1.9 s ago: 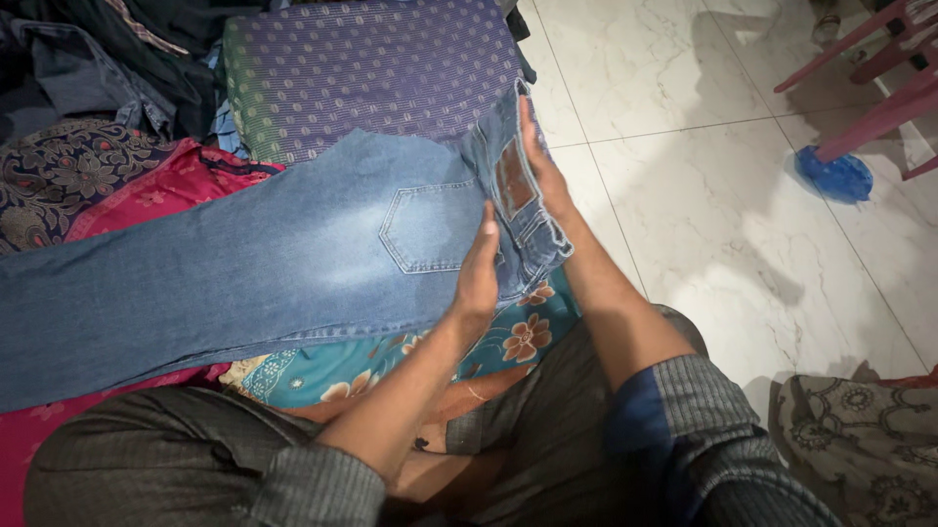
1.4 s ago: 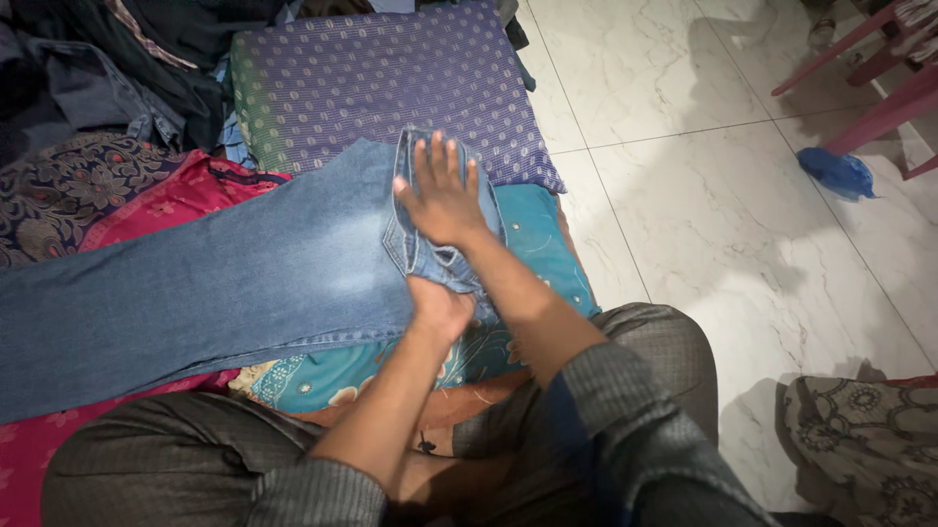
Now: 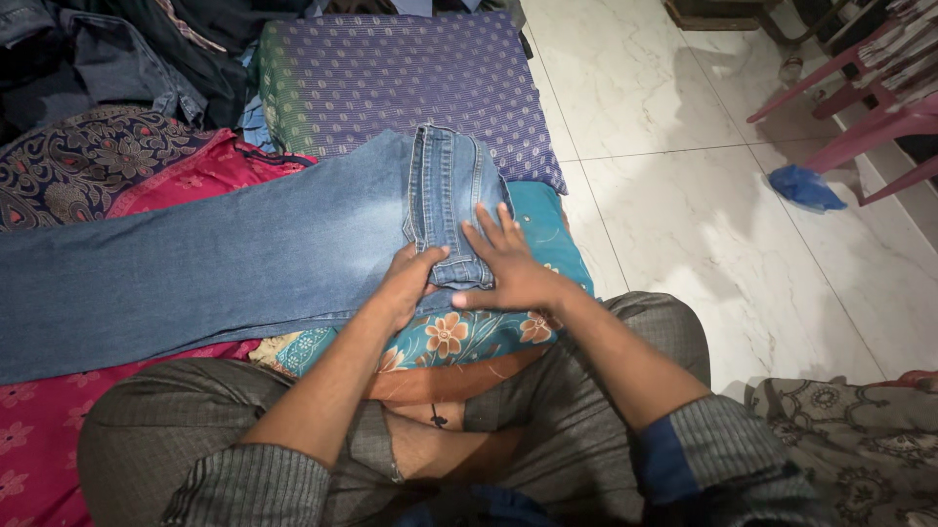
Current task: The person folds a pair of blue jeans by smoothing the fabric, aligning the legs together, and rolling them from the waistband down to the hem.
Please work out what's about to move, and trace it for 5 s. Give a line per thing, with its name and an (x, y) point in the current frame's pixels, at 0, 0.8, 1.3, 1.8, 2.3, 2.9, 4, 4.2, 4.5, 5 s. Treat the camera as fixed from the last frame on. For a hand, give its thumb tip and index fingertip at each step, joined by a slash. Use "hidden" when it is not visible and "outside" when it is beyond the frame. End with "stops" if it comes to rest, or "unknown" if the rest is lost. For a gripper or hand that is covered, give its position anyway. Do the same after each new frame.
left hand: (443, 252)/(450, 247) (443, 238)/(457, 249) (433, 256)/(439, 266) (480, 210)/(473, 169) (466, 200)/(460, 169) (475, 248)/(448, 211) (441, 260)/(436, 227) (441, 259)/(434, 227) (440, 260)/(430, 225) (440, 261)/(427, 226)
right hand: (461, 281)/(469, 225) (462, 313)/(445, 236) (491, 298)/(442, 248) (492, 296)/(442, 260) (484, 307)/(441, 268) (498, 302)/(482, 285) (507, 317)/(473, 292) (507, 275)/(493, 261) (446, 235)/(451, 192) (425, 204)/(445, 159)

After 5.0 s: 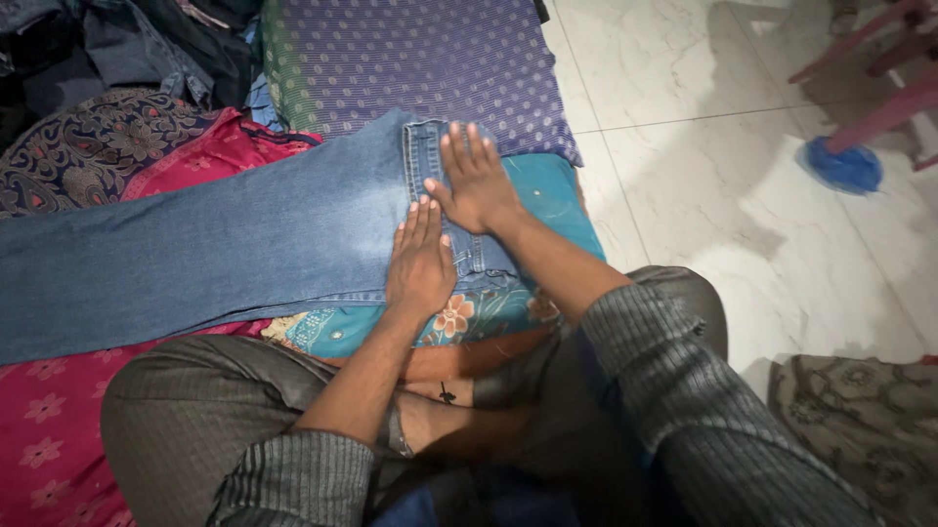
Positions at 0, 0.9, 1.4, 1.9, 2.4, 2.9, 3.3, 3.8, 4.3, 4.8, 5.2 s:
blue jeans: (286, 230) (273, 242) (271, 247) (273, 241) (286, 260) (274, 263) (281, 256) (283, 250) (266, 223) (270, 210) (336, 247)
left hand: (444, 239)/(430, 203) (446, 247)/(434, 209) (438, 233)/(430, 201) (442, 203)/(469, 211) (447, 223)/(467, 224) (379, 209)/(393, 215) (424, 111)/(413, 101) (388, 126)/(385, 155) (453, 126)/(413, 125) (447, 118)/(425, 123) (414, 126)/(387, 146)
right hand: (428, 180)/(448, 132) (516, 192)/(516, 187) (517, 179)/(486, 172) (500, 155)/(464, 149) (456, 185)/(484, 137) (404, 241)/(415, 180) (405, 244)/(418, 190) (399, 241)/(417, 192) stops

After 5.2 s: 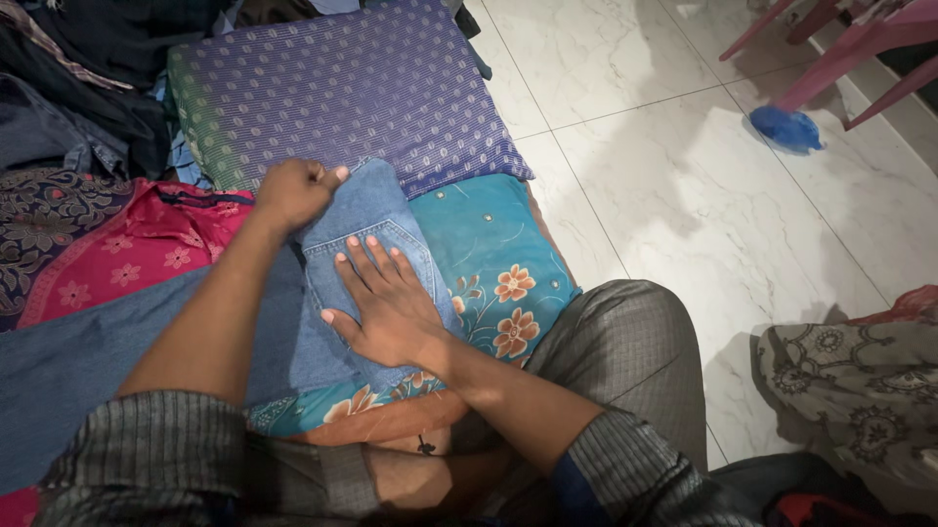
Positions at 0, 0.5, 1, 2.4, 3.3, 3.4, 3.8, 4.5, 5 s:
blue jeans: (276, 325) (209, 328) (219, 349) (210, 354) (195, 362) (194, 362) (195, 355) (202, 355) (204, 351)
left hand: (342, 177)/(320, 201) (320, 183)/(316, 186) (370, 261)/(373, 226) (342, 262)/(318, 235) (336, 279)/(312, 252) (335, 280)/(312, 251) (324, 281)/(314, 253) stops
right hand: (328, 315)/(344, 255) (328, 322)/(342, 260) (356, 413)/(364, 337) (366, 382)/(350, 335) (344, 267)/(345, 212) (340, 253)/(347, 196) (354, 268)/(369, 209) (387, 320)/(393, 271) (399, 305)/(406, 284)

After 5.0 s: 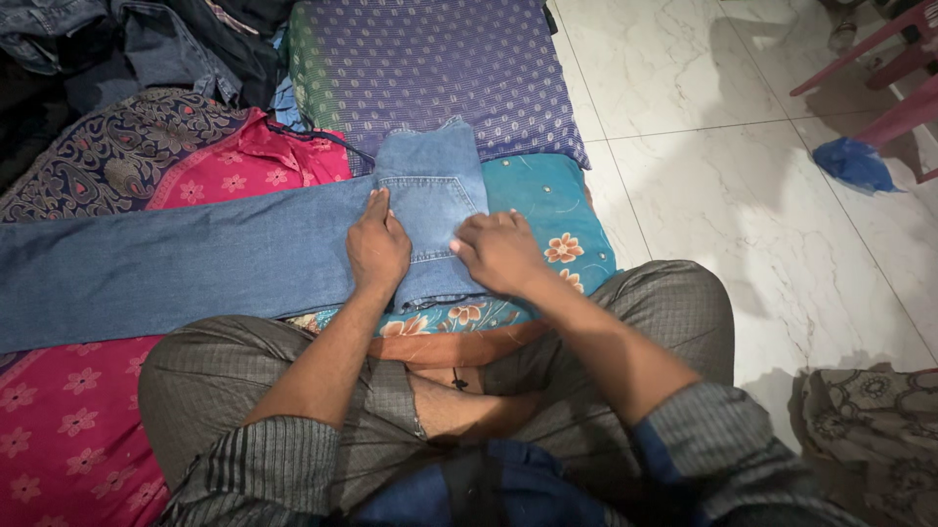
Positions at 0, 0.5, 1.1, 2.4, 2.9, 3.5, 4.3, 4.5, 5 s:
blue jeans: (278, 253) (269, 256) (276, 257) (297, 237) (312, 231) (311, 240) (319, 238) stops
left hand: (389, 214)/(383, 189) (368, 212)/(372, 214) (428, 188)/(422, 200) (425, 244)/(424, 240) (458, 248)/(454, 244) (462, 231)/(457, 231) (475, 244)/(477, 227) (470, 251)/(476, 233) (478, 260)/(488, 245)
right hand: (454, 250)/(459, 235) (451, 244)/(456, 230) (472, 224)/(471, 198) (489, 226)/(487, 201) (494, 223)/(492, 201) (505, 210)/(497, 197) (511, 214)/(511, 201) (511, 216)/(507, 199) (505, 222)/(500, 219)

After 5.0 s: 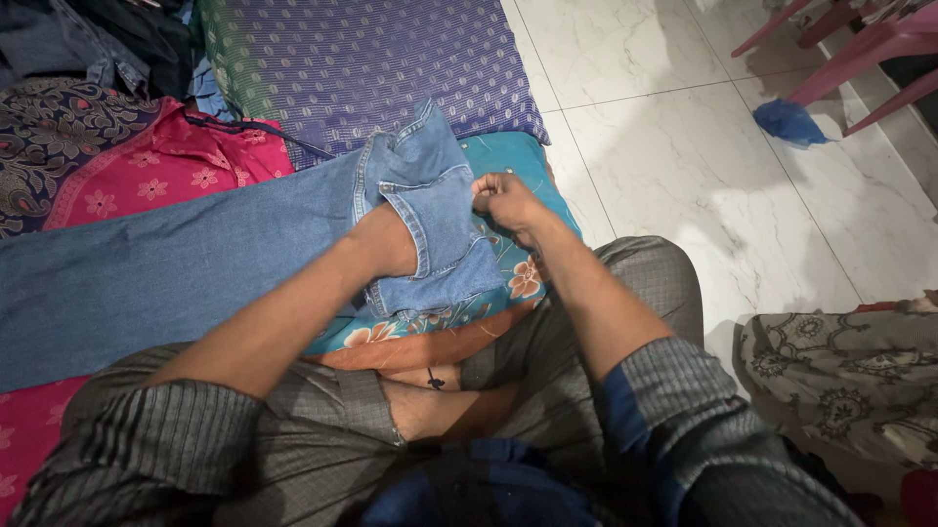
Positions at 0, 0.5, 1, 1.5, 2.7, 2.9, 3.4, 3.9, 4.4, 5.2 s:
blue jeans: (271, 237) (274, 236) (275, 235) (276, 236) (236, 254) (241, 248) (243, 253) (230, 248) (307, 232) (322, 234)
left hand: (447, 245)/(455, 228) (460, 248)/(481, 210) (457, 250)/(476, 213) (458, 245)/(461, 217) (394, 173)/(402, 178) (386, 159)/(406, 169) (389, 167)/(389, 170) (355, 143)/(384, 165) (502, 174)/(516, 167) (510, 181)/(483, 209)
right hand: (472, 202)/(467, 199) (477, 190)/(470, 190) (474, 189)/(469, 200) (470, 187)/(470, 193) (428, 191)/(444, 155) (421, 200)/(430, 168) (381, 248)/(385, 197) (375, 274)/(371, 213) (579, 101)/(543, 109) (573, 255)/(576, 151)

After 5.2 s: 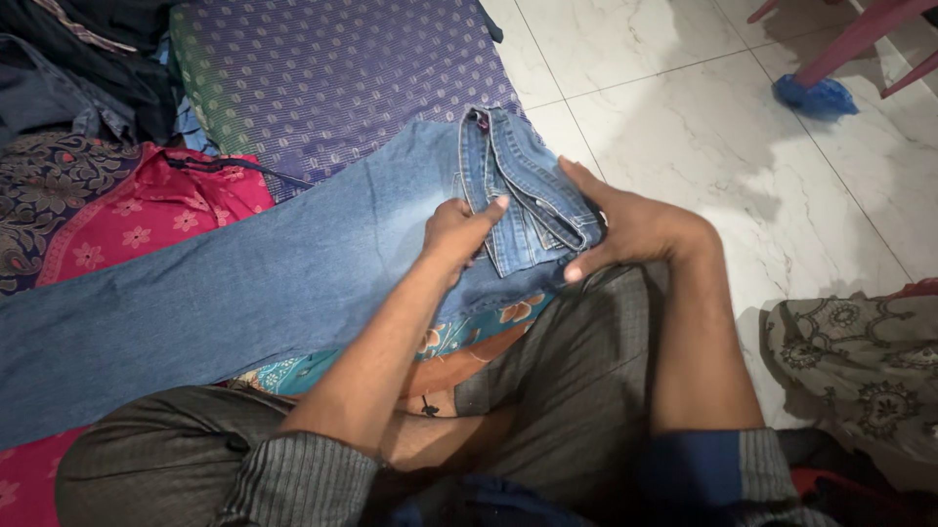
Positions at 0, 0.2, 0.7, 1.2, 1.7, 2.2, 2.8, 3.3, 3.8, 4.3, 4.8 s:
blue jeans: (315, 274) (317, 270) (327, 268) (373, 256) (367, 250) (340, 263) (325, 245) (316, 256) (313, 262) (317, 273) (316, 275)
left hand: (500, 201)/(477, 230) (512, 200)/(496, 197) (563, 167)/(560, 142) (628, 155)/(598, 143) (563, 273)/(554, 218) (484, 277)/(491, 255) (325, 306)/(324, 290) (127, 334)/(124, 325) (35, 391)/(9, 365) (97, 329)/(37, 302) (399, 212)/(385, 185)
right hand: (569, 274)/(565, 164) (565, 242)/(562, 168) (625, 140)/(577, 113) (681, 130)/(620, 109) (657, 129)/(651, 111) (654, 149)/(661, 123) (669, 161)/(669, 148) (668, 179)/(658, 172) (674, 181)/(667, 178) (677, 183)/(672, 181) (643, 175)/(664, 143)

